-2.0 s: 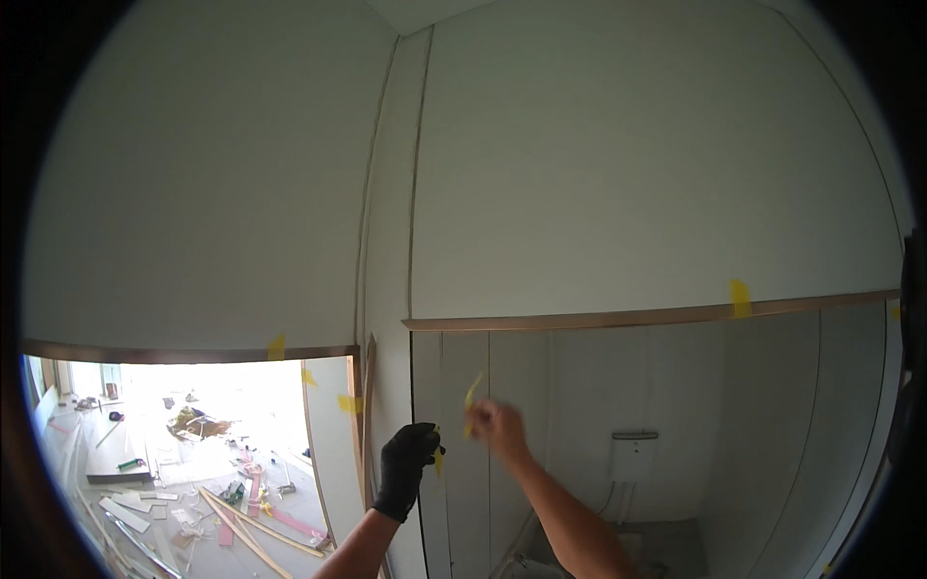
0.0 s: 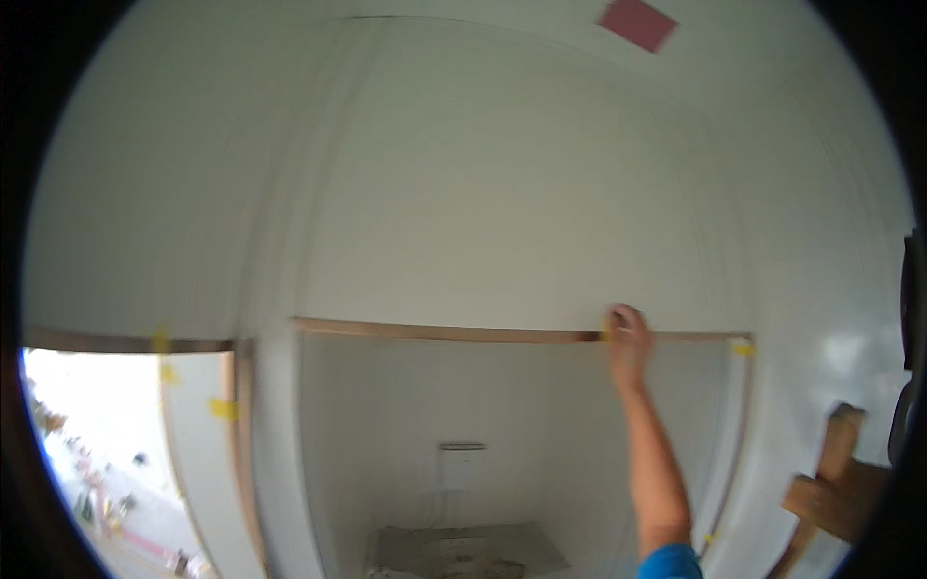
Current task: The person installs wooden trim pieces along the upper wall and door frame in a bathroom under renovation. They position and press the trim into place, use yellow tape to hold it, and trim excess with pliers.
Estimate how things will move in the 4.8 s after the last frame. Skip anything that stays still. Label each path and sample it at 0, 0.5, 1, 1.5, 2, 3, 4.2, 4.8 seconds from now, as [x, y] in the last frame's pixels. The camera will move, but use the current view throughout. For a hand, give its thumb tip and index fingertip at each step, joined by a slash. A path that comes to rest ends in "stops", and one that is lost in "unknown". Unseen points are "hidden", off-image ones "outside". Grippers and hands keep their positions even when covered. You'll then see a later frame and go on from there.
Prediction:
long bronze mitred trim strip: [529, 336] [527, 334] [518, 331] [521, 334] [529, 336] [527, 339] [492, 337] [500, 338]
left hand: outside [352, 410]/[351, 384] [368, 340]/[370, 319] [363, 340]/[363, 325] [357, 337]/[358, 326] [343, 333]/[333, 323] [307, 335]/[306, 316] [333, 336]/[326, 338]
right hand: [613, 316]/[615, 310] [527, 314]/[538, 306] [514, 337]/[526, 316] [456, 340]/[454, 328] [454, 336]/[452, 330] [446, 343]/[437, 330] [396, 342]/[391, 328] [390, 342]/[384, 325]

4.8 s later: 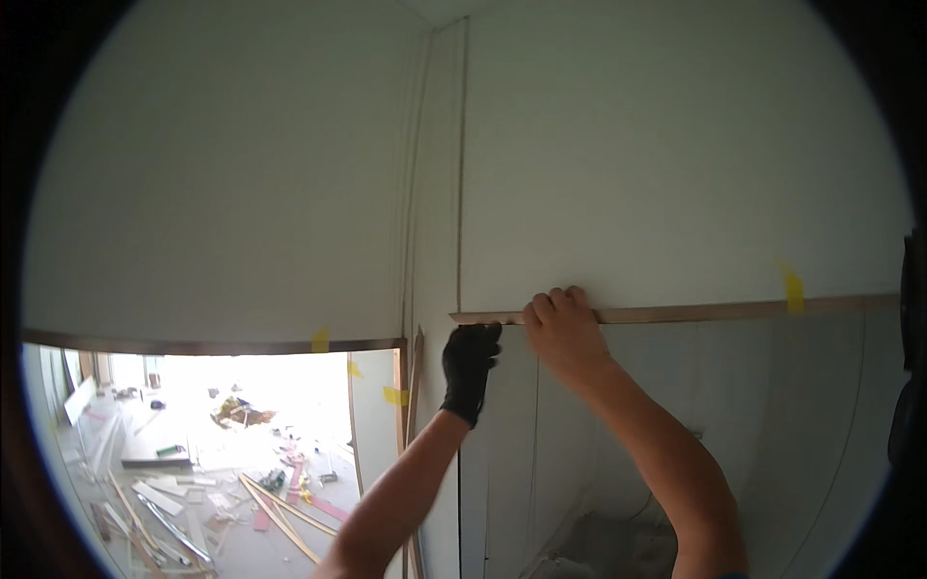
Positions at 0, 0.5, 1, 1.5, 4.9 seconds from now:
left hand: [488, 325]/[483, 327] [492, 303]/[493, 308] [493, 302]/[491, 306] [490, 302]/[488, 306] [491, 437]/[496, 421]
right hand: [544, 327]/[534, 310] [556, 320]/[545, 312] [560, 316]/[548, 313] [558, 315]/[548, 312] outside

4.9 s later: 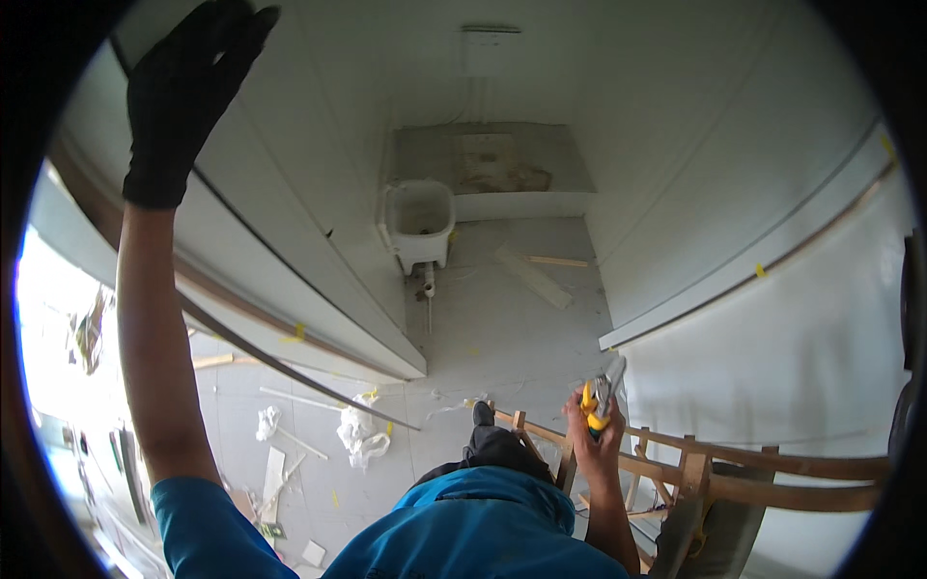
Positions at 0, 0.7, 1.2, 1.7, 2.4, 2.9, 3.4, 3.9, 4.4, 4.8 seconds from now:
yellow-handled tin snips: [598, 398] [561, 418] [517, 476] outside [667, 562] [688, 534] [649, 577] outside outside [530, 526]
wooden stepladder: [698, 475] [698, 475] [698, 475] [698, 475] [698, 475] [710, 465] [610, 536] [567, 525] [514, 529] [514, 529]
right hand: [569, 409]/[581, 398] [546, 425]/[555, 422] [502, 478]/[507, 479] [546, 576]/outside [662, 550]/[674, 563] [680, 529]/[698, 540] [642, 562]/[660, 577] outside outside [515, 526]/[531, 538]

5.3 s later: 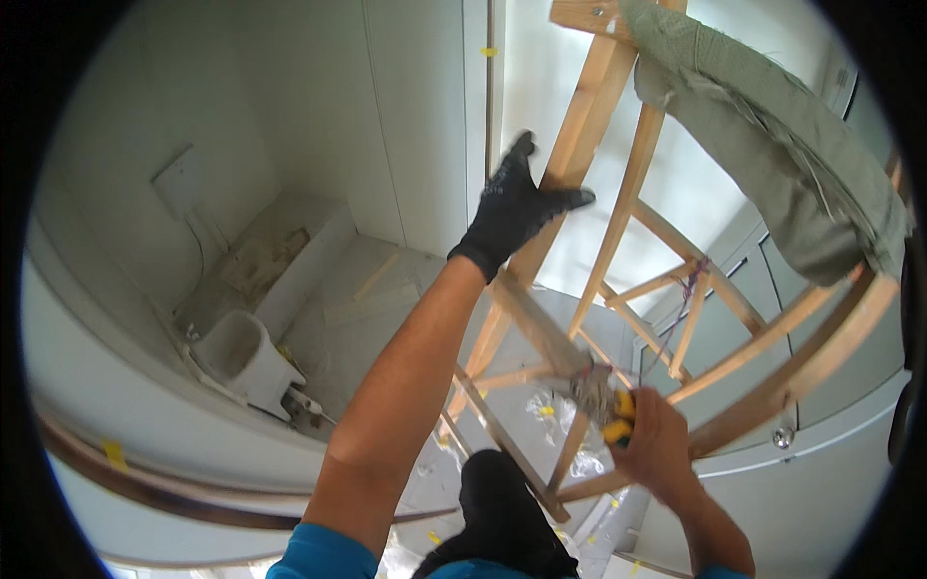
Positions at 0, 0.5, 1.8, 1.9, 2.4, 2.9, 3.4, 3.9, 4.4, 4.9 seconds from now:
yellow-handled tin snips: [605, 407] hidden hidden hidden [200, 51] hidden hidden hidden hidden hidden
left hand: [577, 200]/[526, 146] [554, 256]/[540, 242] unknown
right hand: [604, 438]/[628, 402] [574, 462]/[589, 450] [249, 79]/[244, 67] [240, 120]/[235, 114] [179, 78]/[176, 97] unknown

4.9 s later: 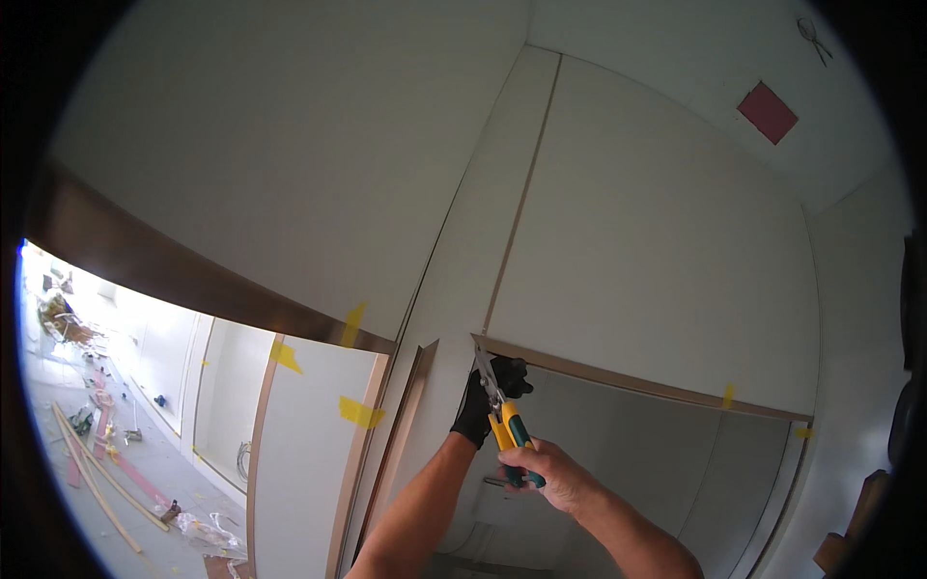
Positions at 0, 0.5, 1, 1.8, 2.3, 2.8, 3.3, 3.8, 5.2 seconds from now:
yellow-handled tin snips: [503, 410] [508, 403] [512, 399] [510, 396] [511, 397] [510, 397] [508, 397] [509, 398] [488, 396]
left hand: [512, 366]/[518, 366] [517, 366]/[521, 366] [520, 367]/[522, 366] [518, 368]/[525, 364] [516, 366]/[524, 361] [519, 366]/[525, 363] [520, 366]/[526, 364] [519, 368]/[526, 364] [481, 399]/[509, 395]
right hand: [503, 454]/[502, 454] [506, 448]/[512, 448] [510, 440]/[518, 442] [507, 437]/[516, 442] [508, 436]/[525, 441] [504, 436]/[523, 442] [502, 438]/[524, 441] [504, 440]/[525, 443] [486, 435]/[501, 430]

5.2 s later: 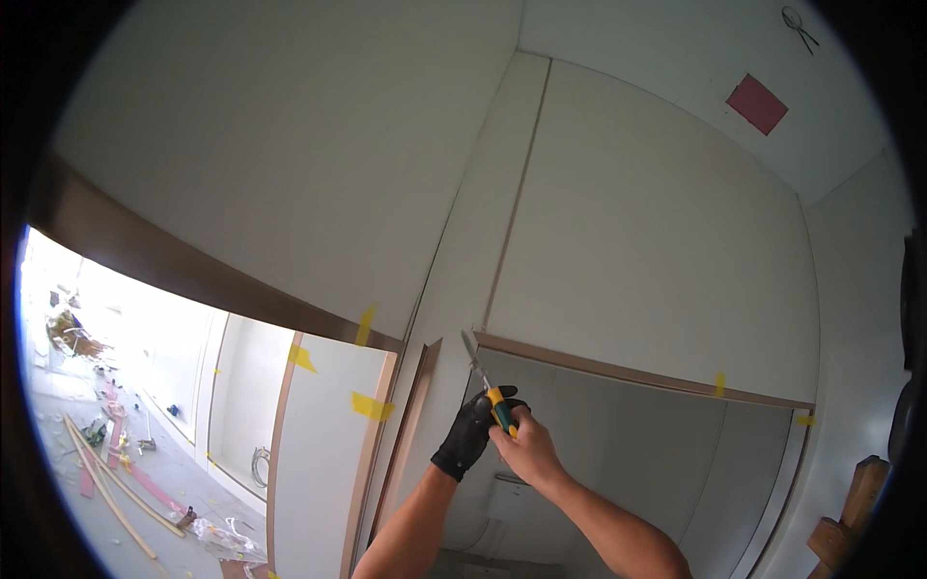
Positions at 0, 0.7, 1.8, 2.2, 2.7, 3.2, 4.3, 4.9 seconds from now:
yellow-handled tin snips: [492, 391] [567, 428] [543, 422] [537, 432] [529, 436] [525, 440] [549, 449] [533, 454]
long bronze mitred trim strip: [645, 378] [650, 378] [637, 366] [622, 365] [611, 364] [605, 356] [593, 353] [597, 353]
left hand: [486, 393]/[513, 390] [452, 326]/[461, 318] [468, 355]/[465, 334] [458, 337]/[453, 330] [445, 333]/[438, 327] [426, 323]/[425, 315] [453, 309]/[462, 336] [453, 311]/[464, 334]
right hand: [491, 427]/[506, 423] [559, 461]/[557, 461] [529, 454]/[527, 449] [522, 459]/[520, 450] [512, 461]/[509, 453] [509, 464]/[503, 454] [528, 471]/[521, 466] [516, 478]/[508, 477]

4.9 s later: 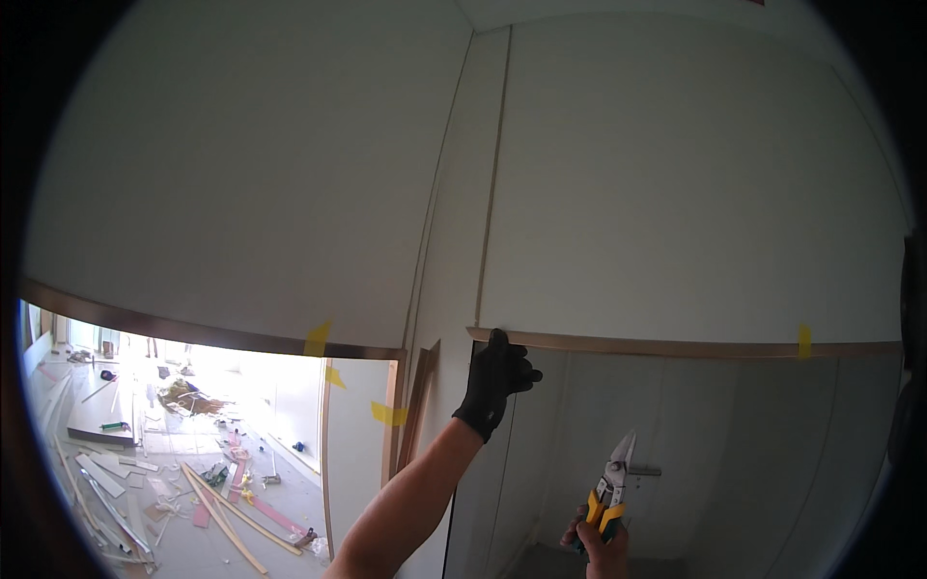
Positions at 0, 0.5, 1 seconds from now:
yellow-handled tin snips: [610, 494] [617, 495] [598, 511]
right hand: [582, 526]/[577, 521] [589, 525]/[585, 526] [573, 539]/[569, 544]

